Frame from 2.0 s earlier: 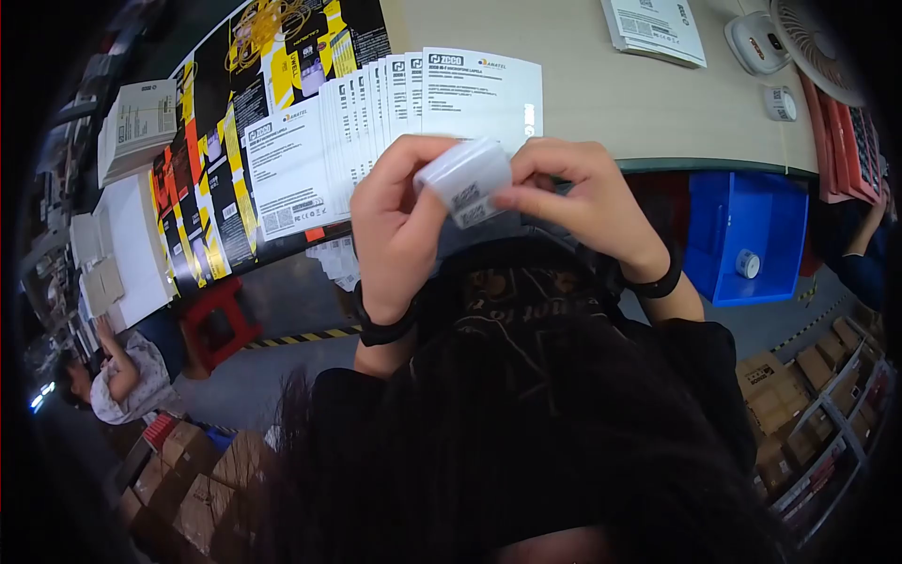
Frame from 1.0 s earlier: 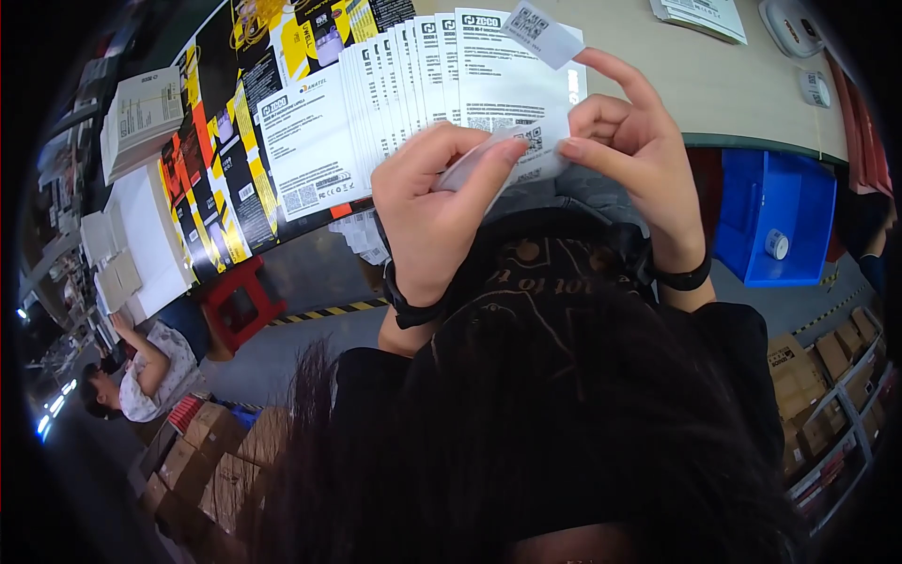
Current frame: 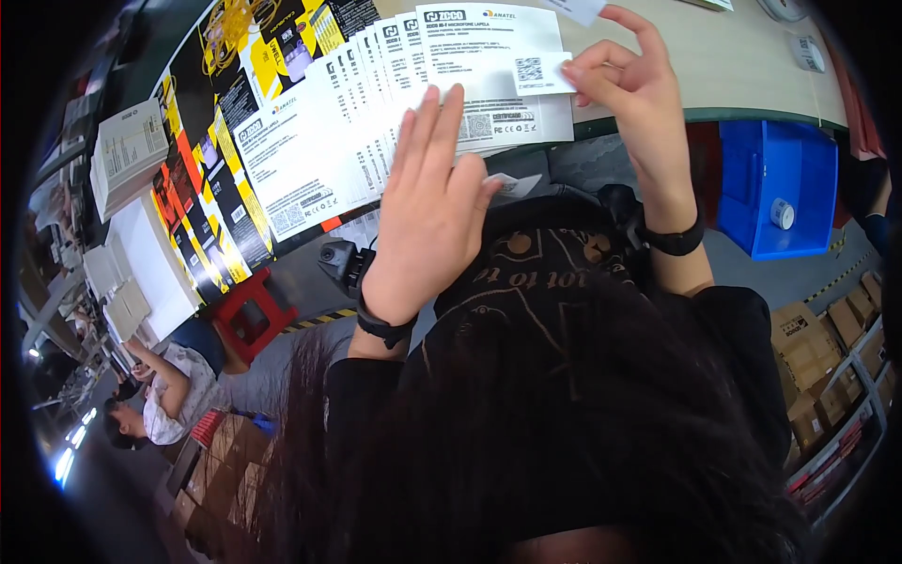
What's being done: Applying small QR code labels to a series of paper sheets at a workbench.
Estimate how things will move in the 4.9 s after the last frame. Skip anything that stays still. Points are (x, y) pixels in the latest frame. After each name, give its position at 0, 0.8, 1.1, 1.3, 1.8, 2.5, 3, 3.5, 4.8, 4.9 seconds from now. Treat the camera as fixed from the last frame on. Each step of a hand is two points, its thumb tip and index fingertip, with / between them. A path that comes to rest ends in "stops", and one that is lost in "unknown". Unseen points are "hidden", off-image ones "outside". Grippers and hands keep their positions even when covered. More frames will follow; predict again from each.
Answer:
QR label backing strip: (516, 185) (535, 204) (535, 205) (535, 208) (507, 204) (514, 203) (513, 204) (511, 206) (489, 186) (487, 185)
small QR code label: (575, 7) (571, 44) (570, 57) (569, 66) (546, 75) (517, 87) (509, 86) (509, 88) hidden hidden
small QR code label: (541, 73) (518, 83) (511, 82) (632, 50) stops
white printed sheet: (496, 76) (496, 76) (496, 76) (496, 76) (583, 59) (605, 63) stops
left hand: (491, 178)/(466, 180) (516, 200)/(499, 198) (517, 200)/(497, 198) (512, 209)/(492, 205) (482, 204)/(463, 205) (487, 207)/(469, 207) (488, 203)/(470, 206) (486, 204)/(468, 206) (472, 186)/(460, 194) (460, 179)/(455, 192)
right hand: (571, 70)/(598, 17) (545, 79)/(566, 26) (529, 81)/(564, 25) (545, 78)/(578, 19) (557, 112)/(570, 29) (546, 80)/(546, 74) (523, 100)/(546, 70) (515, 109)/(586, 13) (522, 175)/(515, 164) (523, 176)/(518, 166)

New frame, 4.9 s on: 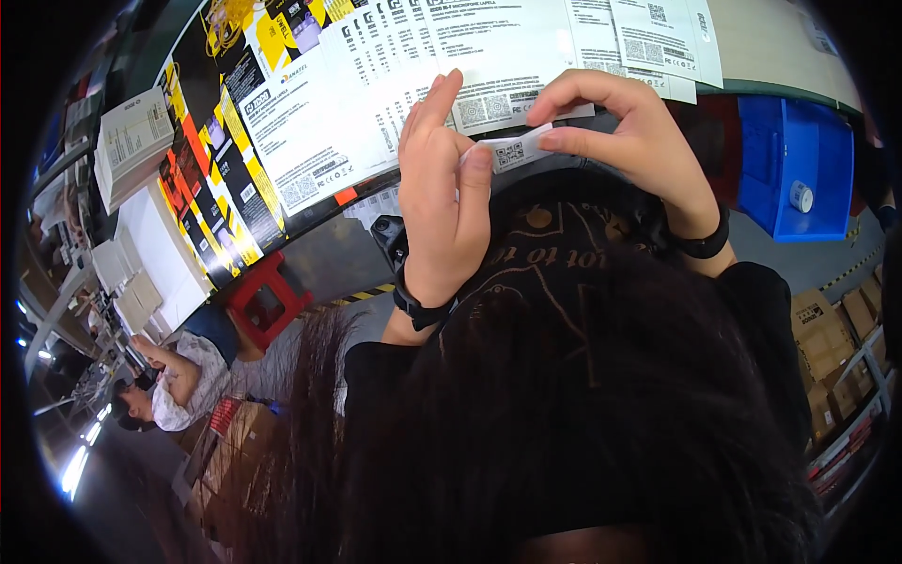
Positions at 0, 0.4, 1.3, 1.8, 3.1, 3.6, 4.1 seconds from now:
small QR code label: (516, 149) (526, 64) (518, 15) hidden hidden hidden hidden
small QR code label: hidden hidden (502, 130) (566, 31) (513, 56) stops
left hand: (482, 144)/(476, 159) (450, 139)/(462, 161) (497, 143)/(484, 148) (490, 138)/(474, 144) unknown
right hand: (548, 141)/(543, 132) (596, 77)/outside (537, 132)/(537, 24) (598, 33)/outside (539, 47)/(562, 0) (515, 69)/(561, 14) (522, 33)/outside

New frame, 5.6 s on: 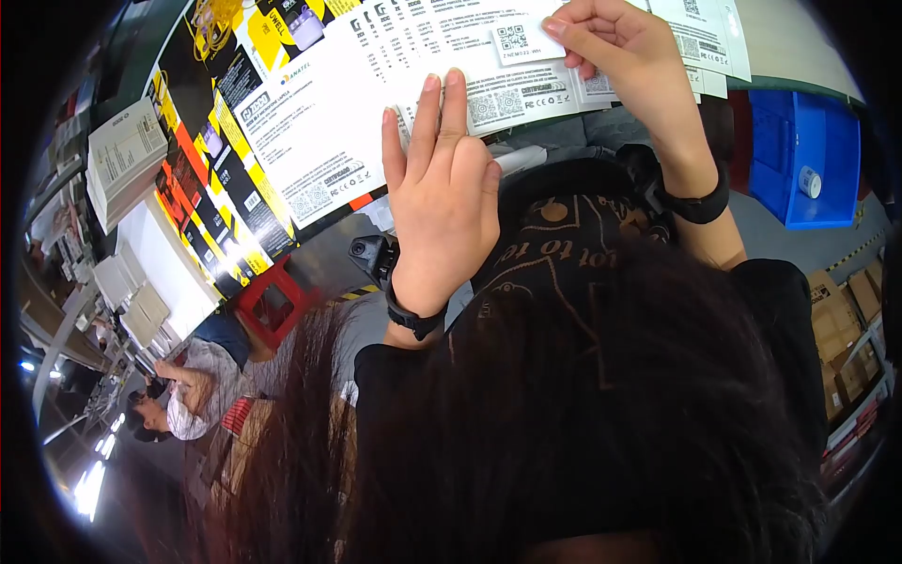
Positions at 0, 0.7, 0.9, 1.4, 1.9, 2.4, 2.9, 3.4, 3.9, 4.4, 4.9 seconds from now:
QR label backing strip: hidden hidden (522, 157) (512, 160) (509, 154) (522, 149) (539, 147) (516, 137) (539, 146) (546, 145) (508, 135)
small QR code label: hidden hidden hidden hidden hidden (515, 143) (537, 134) outside (516, 9) hidden hidden
small QR code label: hidden hidden hidden hidden hidden (547, 170) (540, 150) (531, 129) (532, 126) (616, 59) (509, 42)
white printed sheet: (499, 56) (499, 56) (499, 56) (501, 49) (556, 28) (556, 28) (556, 28) hidden hidden hidden hidden
right hand: (552, 30)/(552, 37) (525, 44)/(556, 41) (525, 55)/(572, 36) (560, 24)/(587, 11) (606, 86)/(587, 27) (557, 135)/(548, 122) (573, 110)/(560, 93) (574, 126)/(559, 33) (575, 128)/(557, 22) (702, 115)/(745, 13) (527, 32)/outside

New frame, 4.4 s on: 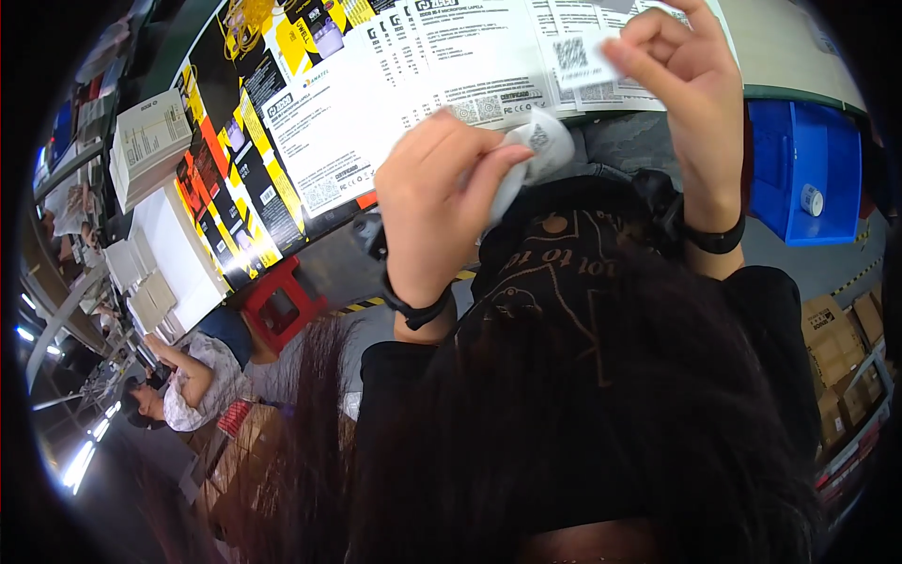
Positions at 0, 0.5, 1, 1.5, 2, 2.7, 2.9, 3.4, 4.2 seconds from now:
QR label backing strip: (536, 149) (504, 143) (501, 146) (499, 150) (496, 153) (495, 153) (497, 151) hidden hidden
small QR code label: hidden hidden hidden hidden hidden hidden (513, 56) (498, 66) (489, 67)
small QR code label: (582, 59) (507, 58) (503, 60) (499, 59) (496, 65) hidden hidden hidden hidden
white printed sheet: (482, 56) (482, 56) (482, 56) (482, 56) (480, 71) (528, 51) stops
left hand: (510, 153)/(490, 154) (478, 153)/(458, 161) unknown
right hand: (663, 102)/(695, 4) (523, 48)/outside (522, 52)/outside (506, 69)/outside (504, 49)/outside (559, 49)/(560, 5) (546, 63)/(541, 39) (520, 52)/(525, 58) (506, 72)/(542, 53)

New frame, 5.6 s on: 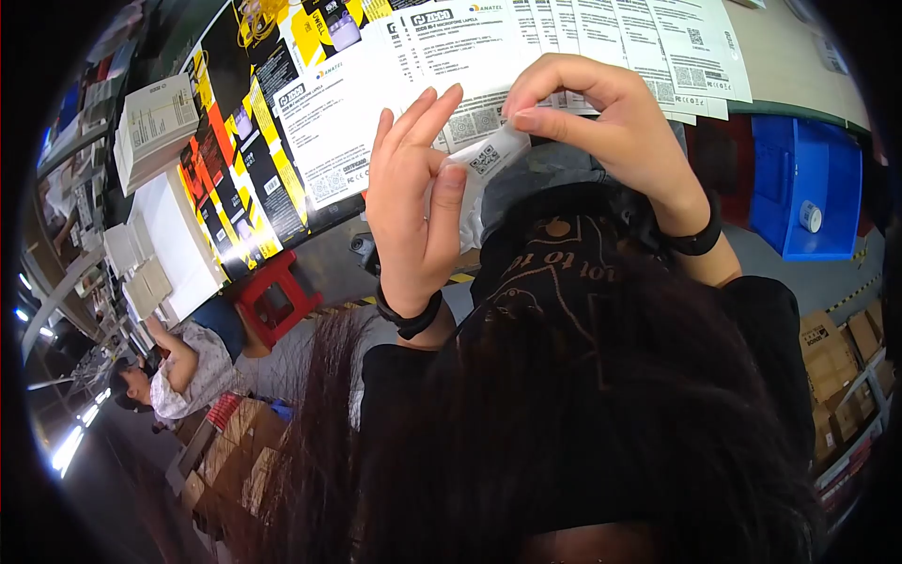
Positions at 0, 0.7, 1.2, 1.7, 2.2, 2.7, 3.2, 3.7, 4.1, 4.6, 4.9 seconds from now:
QR label backing strip: (486, 155) (469, 152) (510, 171) (513, 154) (491, 149) (486, 152) stops
small QR code label: (490, 155) (472, 16) (507, 7) hidden hidden hidden hidden hidden hidden (491, 48) (489, 66)
small QR code label: hidden (485, 171) (497, 140) (549, 52) (501, 67) (495, 69) (493, 68) (490, 65) hidden hidden hidden
left hand: (461, 160)/(453, 172) (411, 139)/(432, 126) (493, 138)/(492, 144) (453, 133)/(444, 144) (457, 149)/(455, 150) unknown
right hand: (521, 127)/(501, 107) (518, 164)/(487, 45) (506, 117)/outside (576, 58)/outside (522, 52)/outside (514, 65)/outside (531, 54)/outside (510, 45)/(515, 9) (471, 98)/(435, 30) (517, 57)/(520, 28) (511, 50)/(514, 52)

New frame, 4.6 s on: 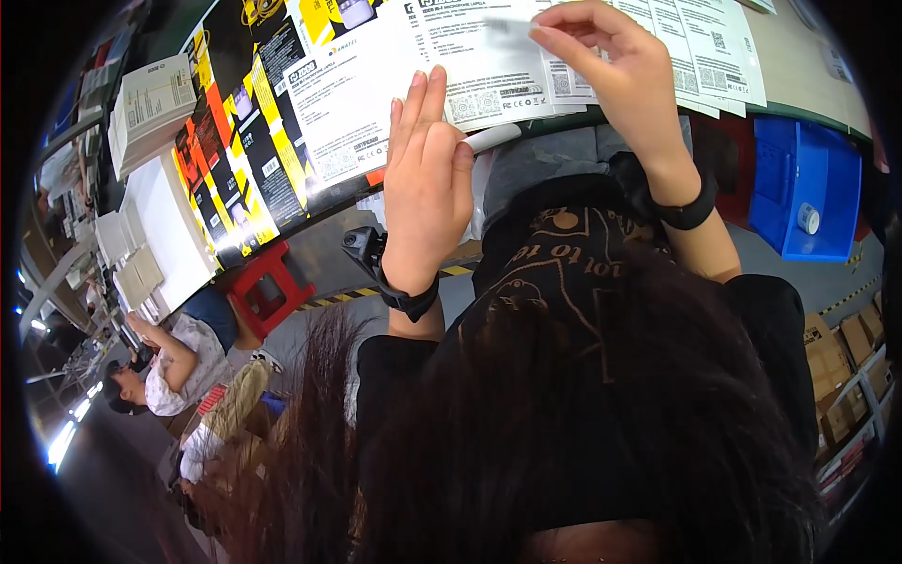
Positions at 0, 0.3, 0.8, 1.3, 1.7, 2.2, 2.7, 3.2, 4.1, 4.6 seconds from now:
QR label backing strip: (491, 136) (493, 136) (489, 139) (486, 142) (483, 145) (472, 139) (465, 140) (504, 140) stops
small QR code label: (510, 31) (504, 51) (502, 50) (495, 52) (493, 51) hidden hidden hidden hidden hidden
small QR code label: hidden hidden hidden hidden hidden hidden (473, 124) (487, 114) (496, 13) hidden
small QR code label: hidden hidden hidden hidden hidden hidden (492, 153) (516, 157) (487, 110) (503, 116)
right hand: (537, 41)/(540, 14) (527, 36)/(530, 39) (525, 39)/(527, 42) (509, 53)/(543, 31) (527, 34)/(522, 10) (544, 69)/(536, 5) (512, 120)/(512, 111) (531, 105)/(513, 69) (525, 102)/(516, 8) (524, 101)/(514, 18)

